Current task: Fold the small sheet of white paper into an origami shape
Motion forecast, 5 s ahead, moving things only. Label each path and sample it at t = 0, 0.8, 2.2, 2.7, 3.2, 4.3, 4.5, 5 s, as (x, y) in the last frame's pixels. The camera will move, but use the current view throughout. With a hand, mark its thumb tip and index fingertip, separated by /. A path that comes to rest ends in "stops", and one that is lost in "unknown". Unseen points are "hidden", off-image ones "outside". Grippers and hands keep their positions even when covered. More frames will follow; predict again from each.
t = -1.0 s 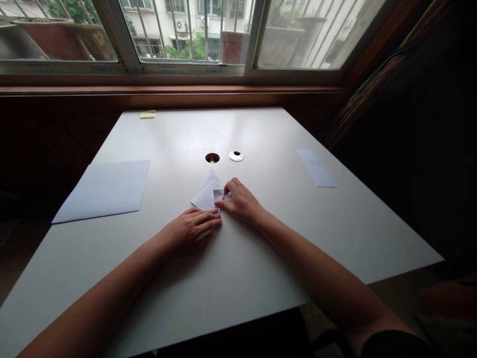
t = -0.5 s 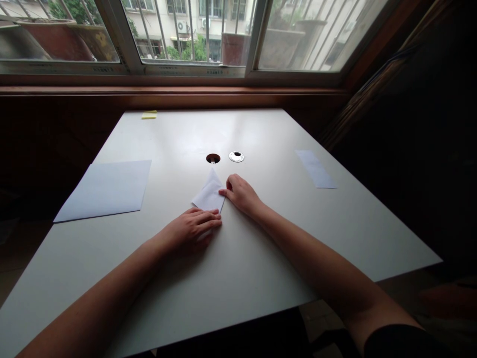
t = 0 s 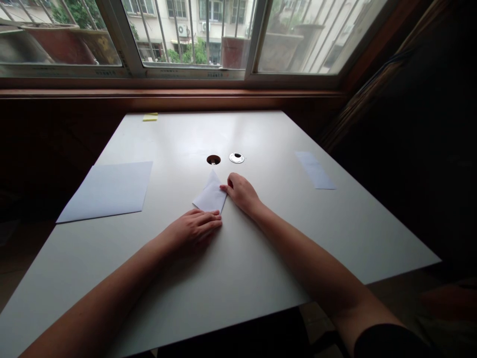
right hand: (223, 185)/(230, 187) (217, 195)/(224, 192) (219, 189)/(225, 190) (219, 189)/(219, 188) (216, 193)/(219, 192) (219, 191)/(222, 190) (224, 189)/(224, 189) (220, 200)/(227, 194)

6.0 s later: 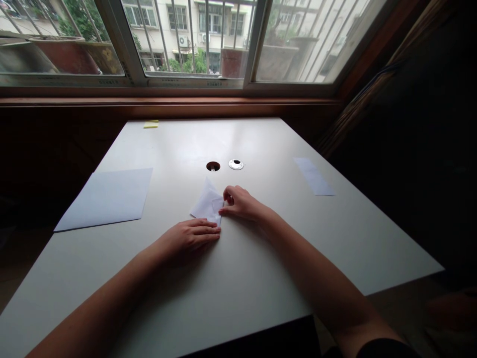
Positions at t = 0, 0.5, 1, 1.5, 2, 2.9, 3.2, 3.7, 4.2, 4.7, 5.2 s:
small folded white origami paper: (209, 206) (208, 206) (211, 205) (210, 206) (209, 207) (209, 206) (209, 207) (205, 211) (202, 210) (196, 203) (197, 206)
left hand: (208, 244)/(224, 238) (208, 241)/(221, 235) (204, 230)/(217, 215) (205, 231)/(217, 216) (204, 229)/(216, 215) (202, 229)/(216, 217) (201, 227)/(214, 211) (198, 222)/(206, 217) (198, 224)/(206, 218) (197, 217)/(202, 211) (194, 213)/(198, 208)
right hand: (220, 212)/(226, 201) (219, 221)/(226, 206) (218, 225)/(225, 210) (215, 235)/(226, 218) (217, 213)/(228, 209) (221, 197)/(225, 195) (217, 206)/(217, 202) (217, 214)/(212, 207) (217, 213)/(215, 212) (214, 213)/(212, 214) (213, 216)/(214, 216)

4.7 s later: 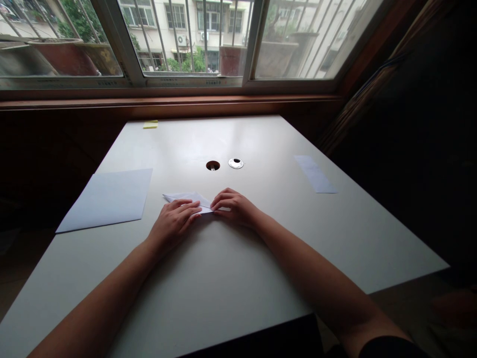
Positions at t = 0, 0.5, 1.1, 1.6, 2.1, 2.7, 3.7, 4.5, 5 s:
left hand: (197, 217)/(202, 210) (194, 212)/(199, 208) (194, 213)/(201, 208) (198, 217)/(204, 206) (193, 212)/(197, 201) (196, 222)/(204, 216) (193, 217)/(204, 207) (196, 222)/(204, 213) (196, 222)/(206, 212)
right hand: (215, 213)/(212, 213) (213, 216)/(214, 215) (211, 213)/(209, 211) (213, 210)/(208, 206) (213, 213)/(203, 213) (218, 215)/(210, 214) (215, 214)/(210, 215) (213, 223)/(207, 222) (211, 228)/(207, 228)

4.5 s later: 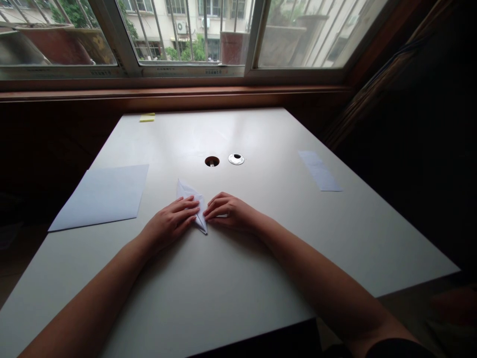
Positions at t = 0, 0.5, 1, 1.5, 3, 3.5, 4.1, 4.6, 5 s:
left hand: (194, 221)/(202, 212) (194, 221)/(204, 211) (195, 221)/(203, 210) (195, 217)/(200, 203) (188, 210)/(196, 203) (185, 207)/(188, 197) (186, 210)/(186, 208) (187, 209)/(182, 212) (187, 209)/(182, 212)
right hand: (211, 222)/(205, 221) (209, 228)/(205, 227) (208, 235)/(202, 229) (213, 215)/(205, 215) (210, 216)/(201, 215) (205, 232)/(195, 228) (202, 243)/(191, 239) (204, 243)/(190, 239) (205, 240)/(190, 240)

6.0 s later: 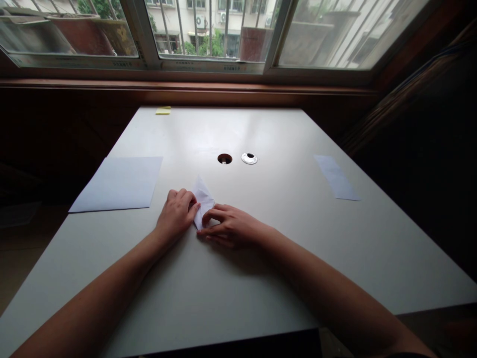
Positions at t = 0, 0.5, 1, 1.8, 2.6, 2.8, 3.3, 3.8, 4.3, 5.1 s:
right hand: (211, 240)/(200, 238) (215, 239)/(203, 237) (214, 232)/(204, 230) (214, 234)/(201, 231) (212, 239)/(202, 236) (214, 240)/(206, 240) (220, 235)/(215, 237) (218, 235)/(215, 237) (221, 232)/(217, 233) (222, 229)/(219, 231)

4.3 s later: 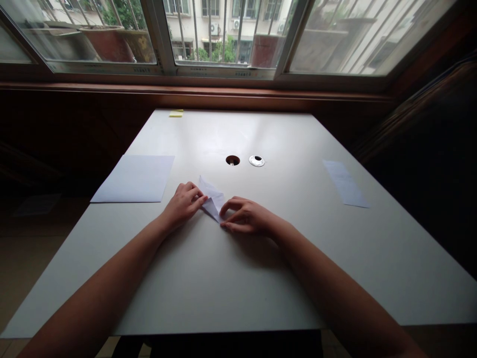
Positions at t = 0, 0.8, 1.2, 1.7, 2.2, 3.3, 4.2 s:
left hand: (206, 198)/(203, 201) (209, 201)/(201, 202) (201, 192)/(201, 191) (215, 205)/(215, 193) (213, 203)/(216, 197) (207, 197)/(212, 195) (210, 216)/(219, 212)
right hand: (228, 228)/(224, 229) (229, 226)/(226, 228) (230, 226)/(227, 228) (232, 220)/(229, 223) (221, 218)/(215, 203) (225, 221)/(219, 219) (233, 220)/(226, 217)

